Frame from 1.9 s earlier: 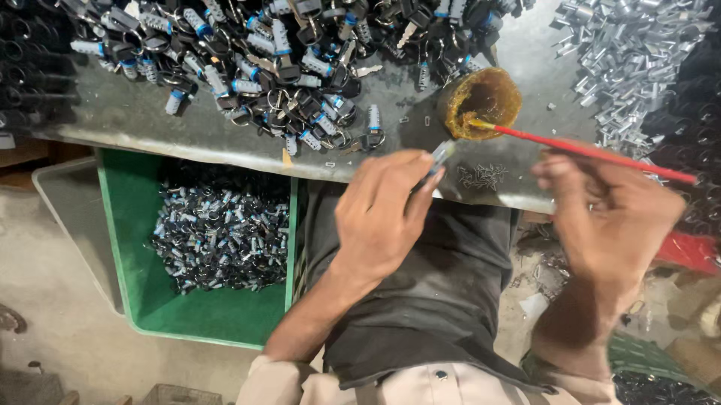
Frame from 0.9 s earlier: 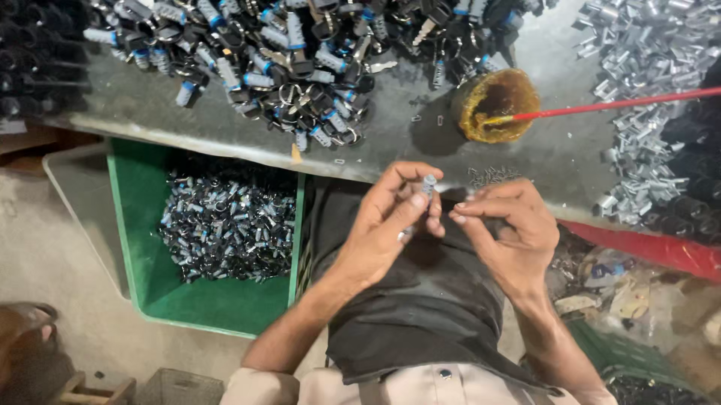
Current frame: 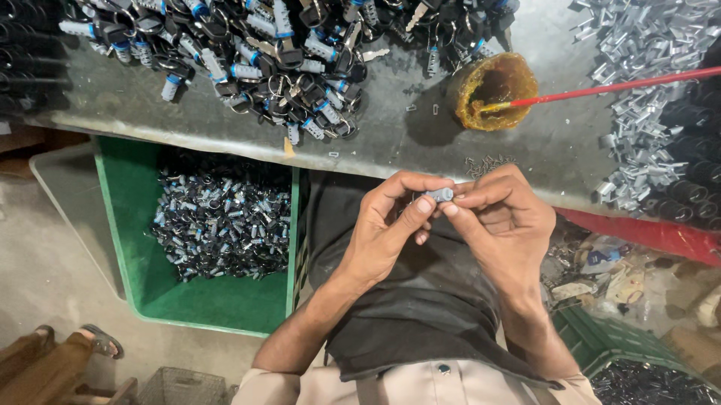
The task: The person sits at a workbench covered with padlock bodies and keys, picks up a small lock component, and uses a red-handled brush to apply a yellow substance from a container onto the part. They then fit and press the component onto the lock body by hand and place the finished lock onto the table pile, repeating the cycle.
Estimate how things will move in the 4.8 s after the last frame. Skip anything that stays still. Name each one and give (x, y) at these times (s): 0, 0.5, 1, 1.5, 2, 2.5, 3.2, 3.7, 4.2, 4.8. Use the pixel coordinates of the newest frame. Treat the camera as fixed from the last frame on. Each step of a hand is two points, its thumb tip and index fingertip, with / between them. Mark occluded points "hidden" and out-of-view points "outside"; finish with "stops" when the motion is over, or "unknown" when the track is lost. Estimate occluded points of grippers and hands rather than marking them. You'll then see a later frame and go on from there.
red-handled brush: (600, 90) (600, 90) (600, 90) (617, 139) (581, 137) (589, 133) stops
grey lock cylinder with keys: (440, 196) (449, 204) (437, 196) (454, 138) (438, 170) hidden hidden hidden hidden hidden
grey lock cylinder with keys: (321, 49) (321, 49) (321, 49) (321, 49) (321, 49) (321, 49) (321, 49) (328, 99) (336, 162) (435, 189)
left hand: (427, 202)/(443, 188) (435, 208)/(452, 201) (425, 202)/(446, 186) (439, 150)/(443, 142) (428, 175)/(437, 158) (312, 192)/(310, 169) (443, 182)/(437, 183) (327, 77)/(330, 51) (329, 128)/(336, 130) (425, 199)/(439, 184)
right hand: (451, 208)/(465, 204) (447, 214)/(474, 193) (546, 143)/(566, 109) (610, 122)/(614, 117) (553, 145)/(556, 131) (456, 194)/(461, 165) (456, 193)/(463, 186) (482, 179)/(494, 181) (460, 195)/(471, 191) (448, 200)/(459, 194)

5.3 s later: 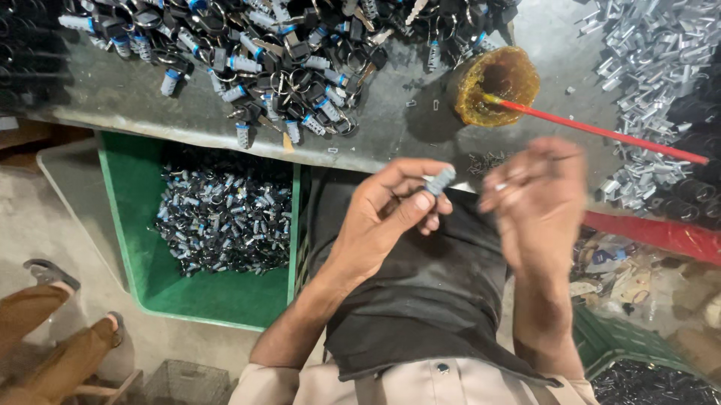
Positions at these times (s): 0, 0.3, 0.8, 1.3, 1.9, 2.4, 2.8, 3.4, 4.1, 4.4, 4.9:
red-handled brush: (595, 129) (591, 135) (589, 134) (597, 130) (597, 130) (597, 130) (597, 130) (597, 130) (597, 130) (608, 144) (597, 134)
grey lock cylinder with keys: (439, 181) (446, 133) (439, 148) hidden hidden hidden hidden hidden hidden hidden hidden
grey lock cylinder with keys: (243, 133) (243, 133) (243, 133) (243, 133) (203, 129) (423, 180) (428, 181) (431, 183) (448, 187) (449, 131) (450, 150)
left hand: (424, 200)/(439, 176) (428, 143)/(438, 131) (415, 148)/(434, 141) (258, 144)/(231, 130) (183, 121)/(193, 120) (415, 190)/(426, 172) (418, 189)/(434, 174) (422, 190)/(439, 176) (425, 198)/(442, 178) (426, 143)/(438, 131) (426, 158)/(443, 148)
right hand: (495, 187)/(539, 143) (589, 134)/(599, 130) (573, 145)/(564, 134) (434, 188)/(437, 147) (464, 186)/(469, 188) (437, 192)/(451, 187) (439, 192)/(450, 184) (444, 193)/(455, 185) (508, 178)/(561, 132) (600, 146)/(606, 138) (583, 134)/(583, 115)

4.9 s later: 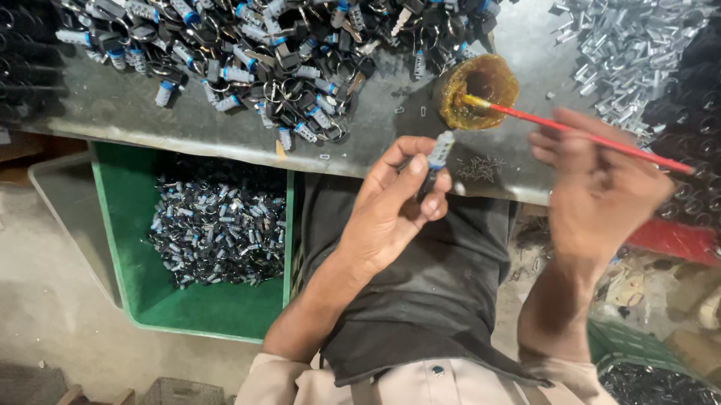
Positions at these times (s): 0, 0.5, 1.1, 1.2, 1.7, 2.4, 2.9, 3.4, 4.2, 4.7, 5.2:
red-handled brush: (578, 134) (567, 136) (567, 136) (567, 136) (567, 136) (567, 136) (567, 136) (567, 136) (583, 158) (579, 121) (579, 121)
grey lock cylinder with keys: (305, 133) (305, 133) (310, 109) (355, 135) (407, 185) (429, 163) (422, 179) (433, 183) (432, 122) (387, 191) hidden
left hand: (416, 161)/(432, 151) (285, 159)/(260, 144) (300, 92)/(318, 99) (345, 111)/(369, 122) (430, 191)/(425, 188) (438, 165)/(425, 160) (420, 191)/(419, 171) (425, 195)/(419, 181) (424, 140)/(417, 129) (382, 190)/(366, 201) (365, 127)/(367, 108)
right hand: (565, 135)/(564, 117) (453, 187)/(455, 160) (450, 197)/(454, 186) (446, 195)/(455, 186) (441, 200)/(448, 190) (452, 179)/(460, 173) (436, 193)/(448, 188) (441, 195)/(455, 189) (585, 151)/(580, 148) (482, 173)/(486, 149) (435, 200)/(438, 156)

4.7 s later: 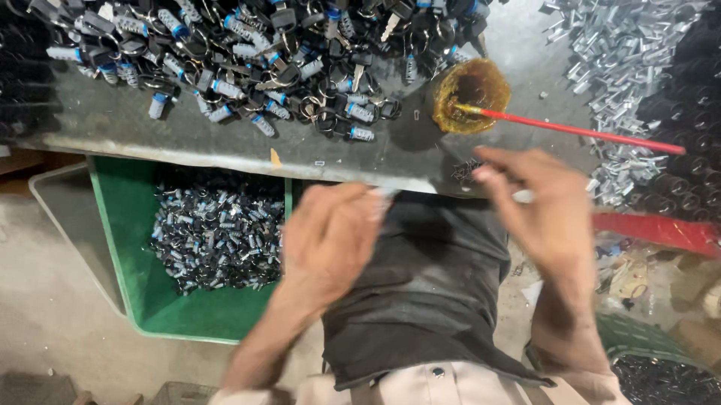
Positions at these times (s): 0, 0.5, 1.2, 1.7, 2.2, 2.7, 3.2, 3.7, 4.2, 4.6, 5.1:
red-handled brush: (572, 129) (572, 129) (572, 129) (572, 129) (574, 130) (569, 142) (578, 111) stops
grey lock cylinder with keys: (360, 134) (361, 135) (413, 196) (415, 201) (428, 150) (423, 155) hidden hidden hidden hidden hidden
grey lock cylinder with keys: (359, 113) (359, 113) (359, 113) (359, 113) (359, 113) (359, 113) (359, 113) (373, 166) (406, 187) (413, 175) (419, 182)
left hand: (378, 196)/(362, 207) (359, 132)/(361, 113) (405, 207)/(415, 193) (406, 208)/(422, 196) (416, 157)/(424, 146) (414, 158)/(427, 152) (324, 162)/(323, 135) (374, 172)/(387, 168) (420, 192)/(412, 191) (425, 175)/(426, 165) (410, 185)/(437, 165)
right hand: (478, 174)/(481, 150) (433, 202)/(434, 158) (427, 207)/(436, 199) (427, 211)/(439, 201) (569, 130)/(572, 123) (565, 142)/(558, 138) (446, 199)/(448, 169) (441, 197)/(446, 187) (433, 199)/(439, 187) (445, 187)/(456, 183) (434, 194)/(445, 190)

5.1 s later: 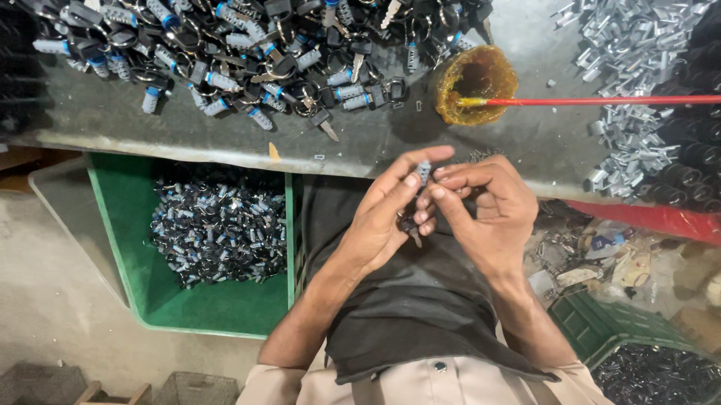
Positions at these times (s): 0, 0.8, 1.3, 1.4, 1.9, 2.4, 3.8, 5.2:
grey lock cylinder with keys: (422, 175) (433, 183) (365, 146) (366, 150) (434, 179) (437, 188) (396, 185) hidden
grey lock cylinder with keys: (357, 101) (357, 101) (357, 101) (357, 101) (357, 101) (357, 101) (357, 101) (376, 114)
left hand: (413, 179)/(441, 157) (424, 184)/(447, 178) (364, 157)/(376, 138) (365, 160)/(374, 143) (427, 188)/(438, 172) (426, 189)/(443, 181) (387, 181)/(404, 164) (374, 123)/(368, 108)
right hand: (438, 187)/(449, 183) (441, 188)/(461, 181) (437, 189)/(443, 157) (439, 196)/(442, 161) (445, 194)/(459, 189) (445, 198)/(460, 194) (510, 146)/(508, 133) (436, 191)/(434, 169)

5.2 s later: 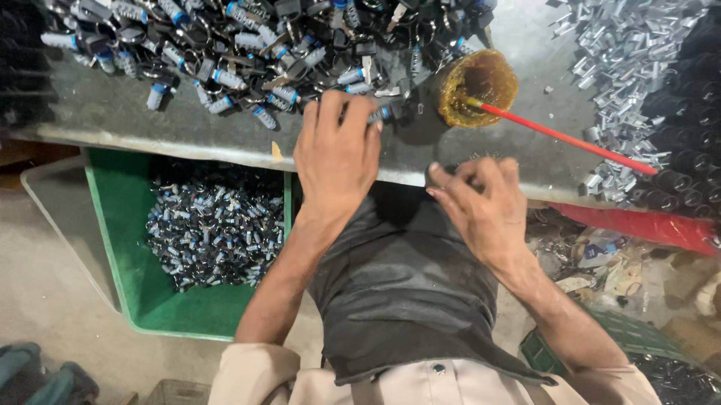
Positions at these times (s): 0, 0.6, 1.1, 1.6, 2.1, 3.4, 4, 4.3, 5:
red-handled brush: (562, 136) (562, 136) (562, 136) (562, 136) (590, 143) (573, 121) (573, 121) (573, 121) (587, 135)
grey lock cylinder with keys: (379, 115) (427, 183) (428, 189) (431, 165) (440, 125) hidden hidden hidden hidden
grey lock cylinder with keys: (358, 89) (358, 89) (358, 89) (358, 89) (358, 89) hidden (418, 202) (423, 199) (437, 117)
left hand: (375, 124)/(370, 110) (417, 194)/(430, 176) (416, 194)/(434, 182) (409, 178)/(422, 161) (415, 134)/(431, 129) (380, 123)/(378, 104) (414, 204)/(428, 195) (412, 208)/(423, 198) (417, 127)/(433, 119)
right hand: (435, 194)/(433, 171) (436, 203)/(448, 196) (438, 201)/(450, 197) (512, 163)/(572, 133) (616, 138)/(606, 136) (461, 197)/(462, 188) (441, 209)/(450, 201) (437, 214)/(446, 206) (599, 134)/(596, 132)

